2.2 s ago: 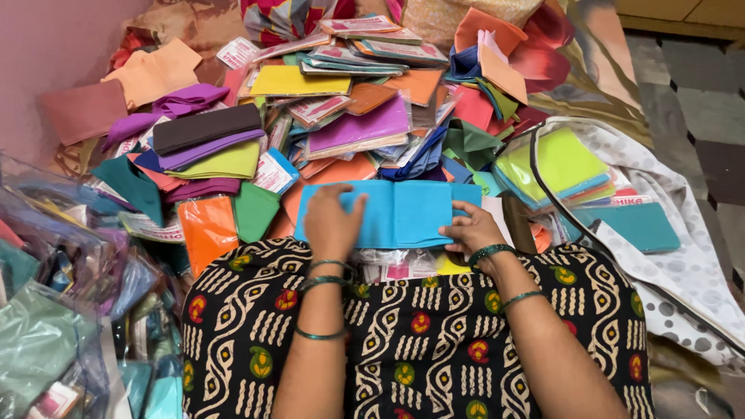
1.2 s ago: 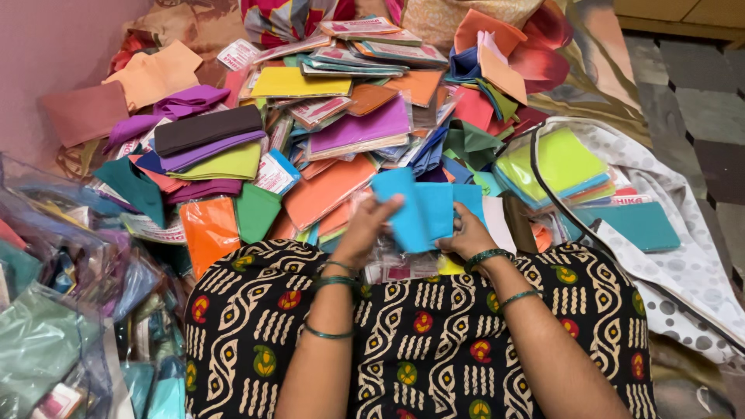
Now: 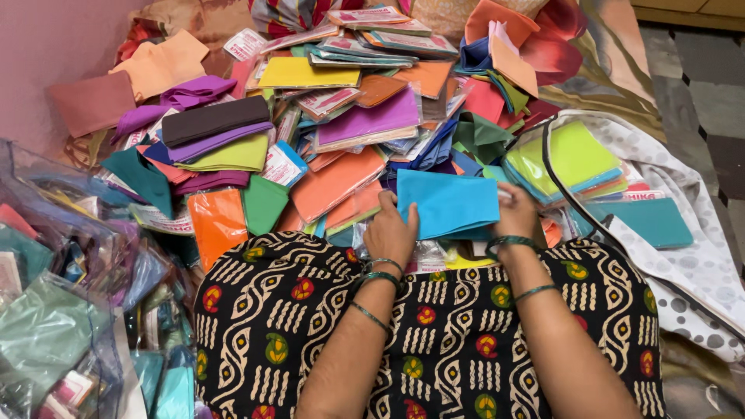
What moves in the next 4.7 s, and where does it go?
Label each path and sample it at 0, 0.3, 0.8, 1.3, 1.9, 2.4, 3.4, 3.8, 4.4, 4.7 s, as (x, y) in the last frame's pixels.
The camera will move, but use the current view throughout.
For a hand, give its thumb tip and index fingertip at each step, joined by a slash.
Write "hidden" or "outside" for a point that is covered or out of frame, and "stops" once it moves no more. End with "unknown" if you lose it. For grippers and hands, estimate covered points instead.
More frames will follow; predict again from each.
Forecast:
sky-blue folded cloth: (448, 205) (444, 206) (448, 206) (446, 208) (452, 218) (448, 217) (447, 219) (447, 216) (435, 215) (439, 214)
left hand: (415, 205)/(393, 199) (414, 206)/(393, 200) (413, 207)/(402, 205) (417, 208)/(414, 198) (415, 206)/(416, 196) (412, 205)/(412, 192) (408, 206)/(406, 195) (408, 204)/(405, 194) (401, 205)/(398, 195) (405, 204)/(404, 194)
right hand: (491, 195)/(496, 182) (479, 198)/(480, 198) (492, 199)/(498, 192) (476, 202)/(505, 181) (496, 183)/(495, 175) (483, 196)/(500, 164) (538, 183)/(547, 179) (549, 176)/(561, 177) (724, 215)/outside (670, 165)/outside

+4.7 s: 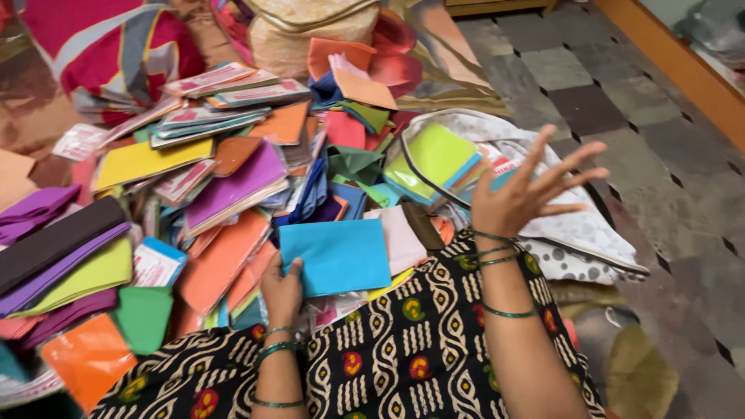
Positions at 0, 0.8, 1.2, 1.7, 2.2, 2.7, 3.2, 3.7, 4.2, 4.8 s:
sky-blue folded cloth: (335, 257) (343, 238) (384, 187) (388, 194) (356, 228) (332, 239) (331, 236) (358, 213) (350, 219) (339, 227)
clear plastic sleeve: hidden (328, 297) (303, 262) (254, 258) (254, 285) (257, 280) (258, 282) (269, 270) (270, 273) (260, 271)
left hand: (298, 260)/(295, 250) (302, 246)/(300, 233) (286, 263)/(262, 252) (223, 266)/(186, 250) (270, 251)/(308, 245) (305, 260)/(304, 244) (297, 251)/(300, 247) (335, 268)/(324, 272) (317, 259)/(310, 266) (312, 254)/(298, 268)
right hand: (494, 160)/(551, 127) (369, 239)/(367, 222) (406, 206)/(404, 191) (408, 204)/(405, 189) (388, 230)/(380, 212) (349, 270)/(358, 192) (358, 243)/(354, 230) (371, 227)/(373, 213) (369, 231)/(370, 217) (359, 238)/(358, 224)

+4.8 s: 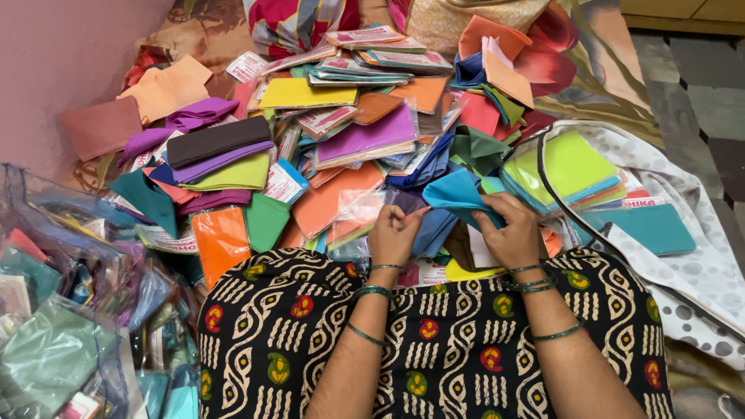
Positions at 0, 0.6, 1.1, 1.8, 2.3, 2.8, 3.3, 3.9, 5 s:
sky-blue folded cloth: (459, 196) (444, 212) (435, 219) (451, 233) (433, 225) (433, 201) (424, 208) (423, 202) (434, 221)
clear plastic sleeve: (367, 215) (369, 211) (382, 210) (391, 202) (390, 201) (400, 173) (410, 194) (416, 197) (429, 222)
left hand: (419, 215)/(402, 224) (406, 215)/(402, 200) (427, 220)/(426, 211) (439, 232)/(442, 225) (399, 203)/(364, 190) (396, 204)/(392, 196) (410, 211)/(408, 209) (410, 211)/(416, 212) (419, 203)/(440, 244)
right hand: (476, 212)/(478, 198) (466, 223)/(464, 209) (458, 233)/(451, 222) (478, 251)/(476, 229) (467, 233)/(460, 219) (471, 222)/(468, 205) (455, 230)/(455, 231) (464, 223)/(457, 217) (461, 232)/(453, 211)

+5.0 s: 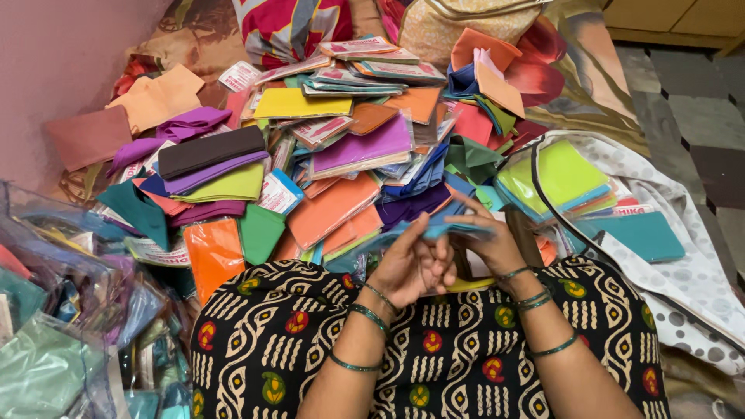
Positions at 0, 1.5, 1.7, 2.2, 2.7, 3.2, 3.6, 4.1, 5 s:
sky-blue folded cloth: (433, 230) (414, 234) (415, 239) (416, 226) (376, 222) (395, 267) (429, 238) (424, 215) (420, 225)
clear plastic sleeve: (428, 230) (414, 230) (415, 236) (416, 224) (376, 221) (395, 267) (429, 236) (421, 213) (418, 223)
pale pink folded cloth: hidden (408, 227) (419, 206) (409, 274) (490, 200) (400, 201) (482, 212) hidden hidden
left hand: (419, 213)/(440, 254) (386, 229)/(389, 208) (389, 230)/(390, 211) (388, 228)/(396, 213) (371, 213)/(387, 206) (423, 233)/(436, 226) (403, 210)/(394, 198) (390, 206)/(368, 188) (374, 203)/(369, 194)
right hand: (459, 241)/(451, 220) (439, 256)/(406, 241) (452, 228)/(426, 212) (444, 293)/(416, 303) (513, 204)/(512, 175) (431, 252)/(396, 228) (497, 218)/(492, 194) (452, 227)/(452, 208) (453, 229)/(451, 211)

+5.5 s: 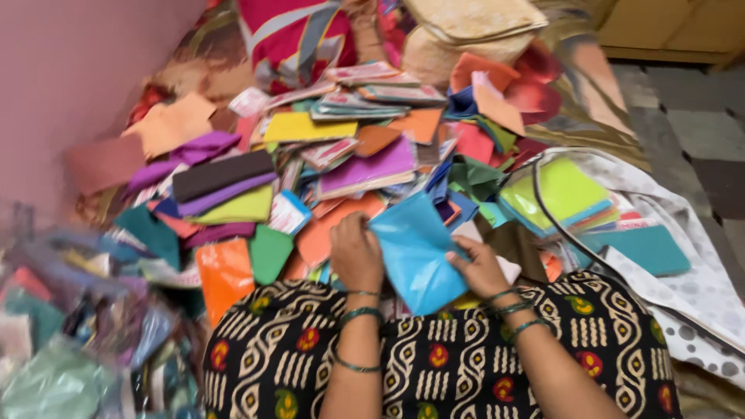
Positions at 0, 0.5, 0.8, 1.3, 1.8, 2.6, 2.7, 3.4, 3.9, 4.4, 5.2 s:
sky-blue folded cloth: (419, 253) (456, 247) (518, 189) (563, 183) (552, 197) stops
clear plastic sleeve: (417, 250) (455, 242) (520, 182) (558, 182) (547, 198) stops
salmon-orange folded cloth: (328, 230) (328, 230) (328, 230) (328, 230) (336, 230) (427, 252) (431, 256) (421, 267) (424, 267) (443, 260) (477, 251)
plastic sleeve with Lakshmi label: (328, 230) (328, 230) (328, 230) (328, 230) (336, 230) (425, 254) (430, 257) (420, 268) (423, 268) (442, 262) (471, 252)
left hand: (365, 229)/(364, 215) (383, 230)/(387, 218) (367, 213)/(370, 201) (396, 241)/(389, 226) (393, 247)/(369, 226) (396, 237)/(387, 224) (401, 241)/(389, 224) (380, 221)/(382, 216) (359, 217)/(364, 221) (329, 218)/(334, 221) (375, 225)/(378, 217)
right hand: (450, 256)/(448, 240) (474, 249)/(463, 236) (549, 214)/(550, 197) (556, 206)/(557, 202) (562, 213)/(567, 200) (478, 237)/(452, 245) (461, 248)/(450, 246) (444, 261)/(437, 254) (447, 258)/(441, 254) (465, 245)/(460, 240) (516, 241)/(510, 247)

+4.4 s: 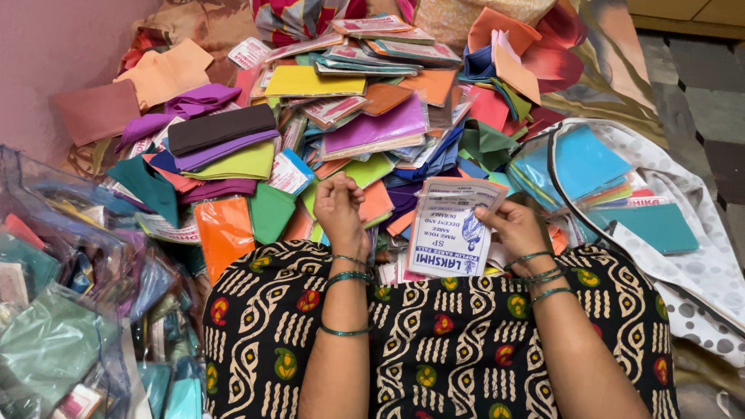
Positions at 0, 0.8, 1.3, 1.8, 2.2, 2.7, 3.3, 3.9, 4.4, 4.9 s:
salmon-orange folded cloth: (455, 227) (495, 217) (479, 224) (435, 210) (449, 212) (448, 219) (453, 217) (454, 218) (512, 186) (434, 210)
plastic sleeve with Lakshmi label: (454, 228) (489, 218) (478, 224) (435, 210) (448, 212) (448, 219) (450, 217) (438, 218) (399, 200) (411, 234)
left hand: (341, 177)/(346, 181) (388, 187)/(390, 180) (416, 202)/(417, 190) (378, 189)/(381, 188) (397, 198)/(399, 191) (400, 204)/(402, 201) (391, 206)/(396, 208) (394, 205)/(390, 207) (358, 197)/(352, 196) (382, 195)/(371, 178)
right hand: (479, 212)/(473, 207) (537, 208)/(530, 214) (519, 195)/(497, 183) (480, 219)/(478, 209) (498, 210)/(501, 201) (497, 212)/(502, 205) (506, 206)/(508, 204) (505, 200)/(503, 198) (552, 200)/(556, 189) (485, 208)/(482, 196)

